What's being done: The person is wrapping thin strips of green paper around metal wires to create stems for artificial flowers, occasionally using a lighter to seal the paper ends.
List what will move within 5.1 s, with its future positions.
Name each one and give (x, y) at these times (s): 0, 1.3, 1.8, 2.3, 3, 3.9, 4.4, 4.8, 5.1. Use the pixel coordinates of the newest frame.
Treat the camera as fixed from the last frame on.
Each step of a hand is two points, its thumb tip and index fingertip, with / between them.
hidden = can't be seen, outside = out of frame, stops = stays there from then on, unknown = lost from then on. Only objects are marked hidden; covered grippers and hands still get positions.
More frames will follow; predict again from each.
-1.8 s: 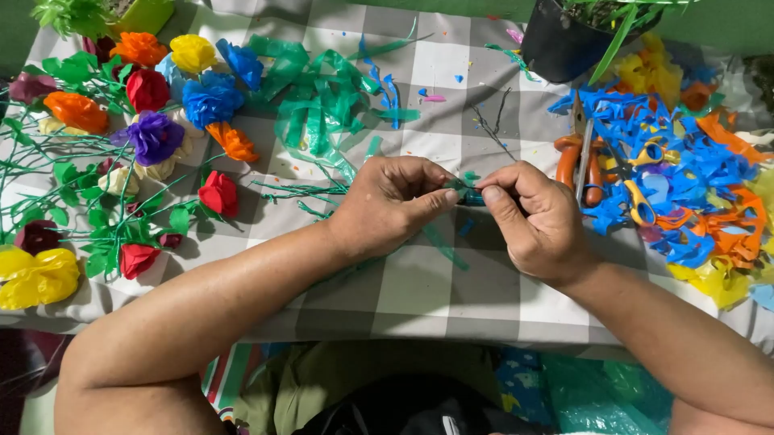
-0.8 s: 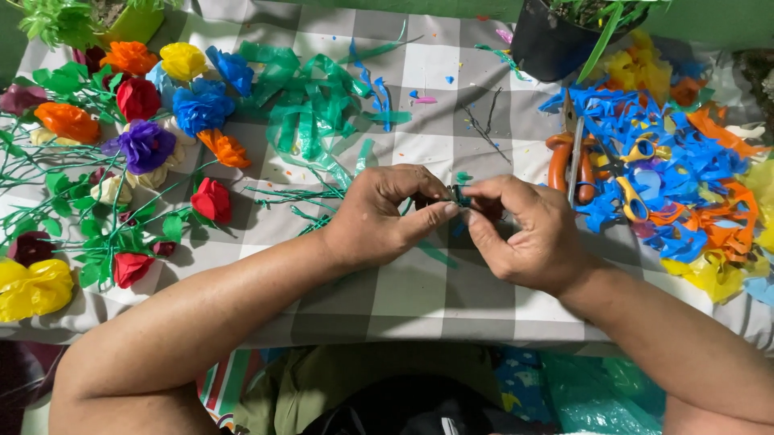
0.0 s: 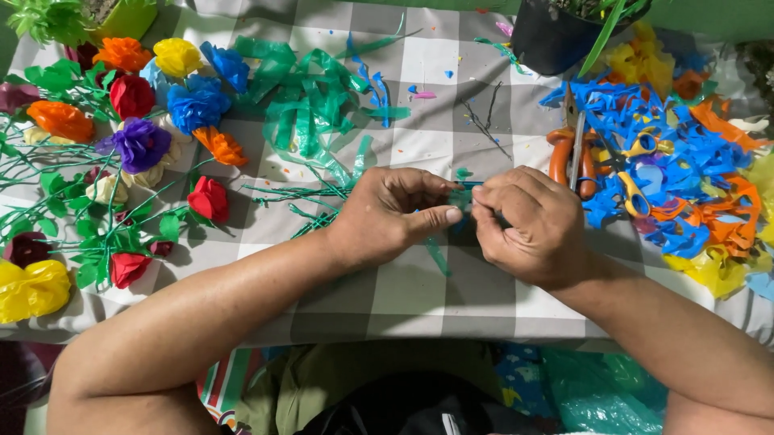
thin wire stem: (467, 208) (463, 201) (463, 204) (457, 206) (458, 204) (458, 207) (457, 206) (456, 202) (453, 198)
thin green strip: (434, 249) (421, 254) (423, 258) (411, 247) (402, 257) (395, 260) (450, 193) stops
left hand: (459, 216)/(456, 194) (454, 198)/(450, 201) (461, 202)/(460, 204) (453, 194)/(452, 200) (456, 203)/(453, 207) stops
right hand: (475, 183)/(480, 202) (470, 202)/(474, 224) (463, 216)/(476, 226) (463, 224)/(474, 247) (448, 229)/(471, 243) (455, 230)/(473, 248) (446, 234)/(469, 241) (458, 229)/(479, 243) (458, 227)/(473, 246)

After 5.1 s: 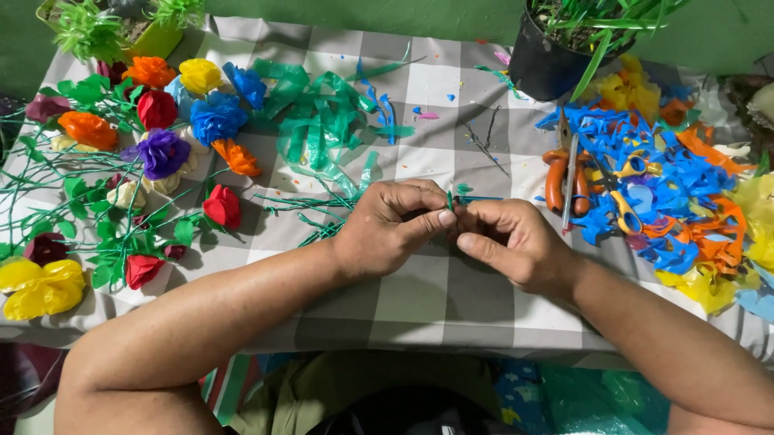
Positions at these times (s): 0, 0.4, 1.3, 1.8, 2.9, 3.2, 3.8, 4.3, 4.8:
thin wire stem: (453, 210) (455, 212) (455, 212) (454, 211) (459, 257) (457, 248) (458, 240) (459, 237) (463, 221)
thin green strip: (450, 201) (451, 198) (450, 201) (451, 200) hidden hidden (465, 228) (464, 231) (430, 227)
left hand: (456, 218)/(455, 220) (452, 214)/(451, 213) (456, 220)/(453, 218) (455, 218)/(455, 220) (466, 250)/(460, 260) (470, 240)/(473, 242) (467, 238)/(468, 235) (465, 234)/(471, 236) (459, 227)/(463, 237)
right hand: (458, 237)/(472, 256) (450, 242)/(464, 254) (453, 238)/(475, 253) (451, 244)/(470, 259) (470, 226)/(463, 238) (470, 219)/(484, 235) (470, 211)/(469, 224) (467, 207)/(473, 222) (480, 212)/(459, 206)

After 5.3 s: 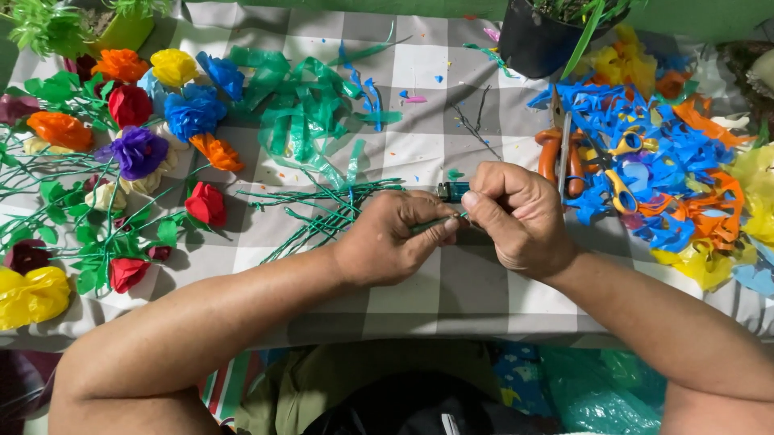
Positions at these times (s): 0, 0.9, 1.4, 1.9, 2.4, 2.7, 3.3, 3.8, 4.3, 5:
thin wire stem: (460, 217) (459, 208) (460, 206) (457, 210) (455, 210) (457, 219) (456, 218) (456, 215) (452, 201) (452, 211)
thin green strip: (428, 225) (431, 218) (433, 218) (424, 217) (450, 214) (455, 221) (455, 218) (452, 211) (450, 205) (416, 220)
left hand: (458, 218)/(460, 234) (454, 214)/(457, 233) (448, 239)/(463, 223) (449, 220)/(455, 215) (448, 220)/(451, 225) (454, 227)/(454, 228) (454, 227)/(453, 231) (452, 222)/(455, 226) (446, 213)/(449, 222) (449, 217)/(450, 217)
right hand: (463, 192)/(479, 217) (459, 208)/(450, 206) (453, 198)/(465, 216) (450, 199)/(465, 218) (473, 192)/(459, 197) (461, 202)/(461, 216) (467, 200)/(456, 207) (456, 200)/(454, 215) (465, 205)/(456, 195) (454, 196)/(459, 221)

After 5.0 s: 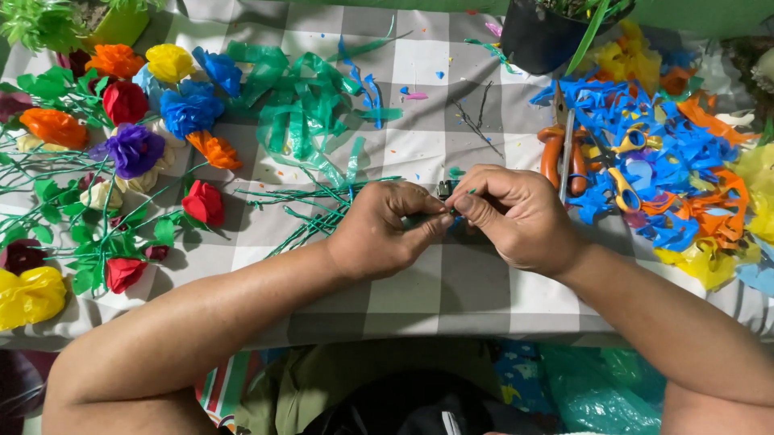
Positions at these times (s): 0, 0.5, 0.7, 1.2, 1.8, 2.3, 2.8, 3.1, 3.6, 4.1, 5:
thin wire stem: (453, 210) (439, 177) (434, 168) (440, 176) (440, 175) (444, 182) (442, 192) (439, 191) (449, 194) (451, 201) (459, 209)
thin green strip: (417, 219) (438, 181) (431, 172) (438, 180) (436, 180) (441, 186) (442, 190) (442, 192) (443, 196) (448, 205) (454, 215)
blue lighter: (449, 188) (449, 188) (467, 197) (478, 193) (481, 171) (464, 204) (469, 193) (456, 206) (474, 190) (474, 198) (489, 160)
left hand: (450, 216)/(452, 216) (429, 195)/(433, 198) (425, 184)/(426, 187) (432, 192)/(433, 197) (427, 192)/(430, 194) (435, 193)/(436, 198) (435, 203)/(437, 207) (416, 209)/(412, 208) (419, 213)/(412, 219) (444, 215)/(439, 228) (446, 224)/(443, 234)
right hand: (455, 195)/(461, 220) (466, 187)/(472, 175) (466, 198)/(463, 179) (489, 158)/(468, 181) (472, 178)/(475, 174) (471, 170)/(463, 207) (477, 165)/(467, 202) (452, 180)/(441, 221) (480, 163)/(467, 200) (480, 176)/(467, 206) (461, 214)/(443, 201)

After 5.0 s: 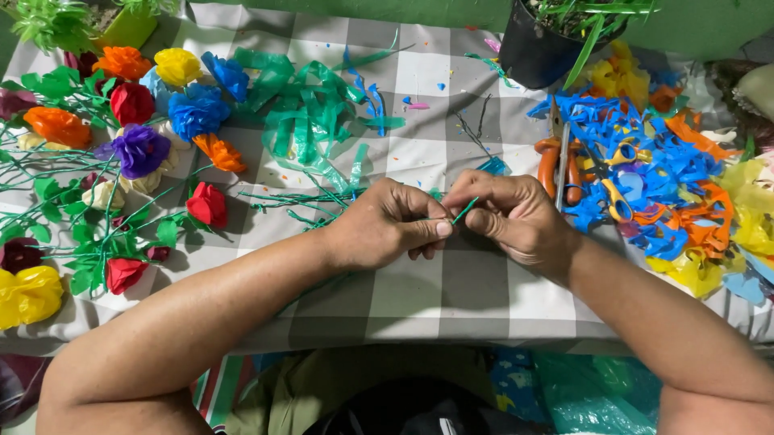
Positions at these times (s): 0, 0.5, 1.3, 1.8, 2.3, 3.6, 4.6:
thin wire stem: (462, 214) (464, 216) (470, 201) (470, 202) (474, 201) (470, 198) (481, 201)
thin green strip: (456, 220) (457, 224) (435, 216) (419, 220) (459, 214) hidden (459, 219)
left hand: (448, 229)/(446, 238) (452, 232)/(449, 242) (456, 226)/(462, 227) (452, 222)/(452, 217) (455, 221)/(457, 223) (453, 221)/(460, 222) (457, 221)/(464, 225)
right hand: (464, 218)/(447, 206) (470, 215)/(452, 206) (459, 205)/(459, 209) (454, 202)/(460, 216) (466, 198)/(468, 216) (457, 205)/(461, 218) (468, 198)/(477, 219)

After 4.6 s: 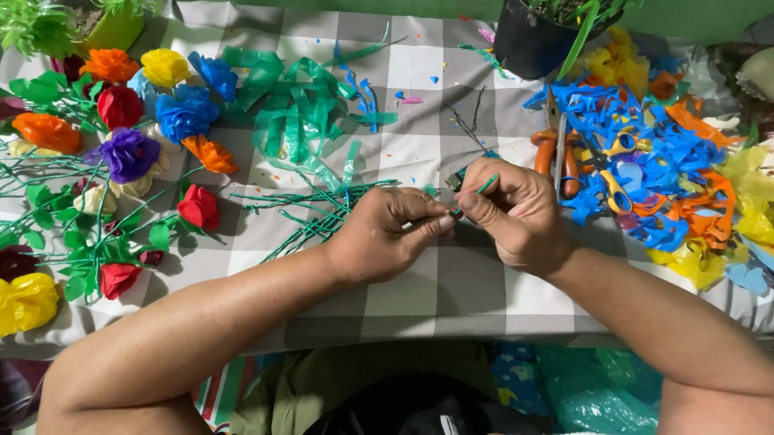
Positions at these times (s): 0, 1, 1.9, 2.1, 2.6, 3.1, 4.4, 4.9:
thin wire stem: (474, 196) (460, 191) (470, 186) (474, 191) (472, 186) (465, 189) (484, 199) (495, 199)
left hand: (450, 216)/(458, 220) (448, 220)/(454, 227) (452, 230)/(449, 232) (452, 234)/(450, 238) (438, 225)/(456, 212) (443, 217)/(442, 216) (454, 223)/(455, 227) (457, 221)/(456, 226)
right hand: (460, 193)/(471, 214) (452, 208)/(452, 216) (457, 196)/(464, 213) (459, 199)/(462, 215) (457, 194)/(466, 216) (450, 200)/(451, 216) (473, 188)/(482, 210) (474, 189)/(493, 212)

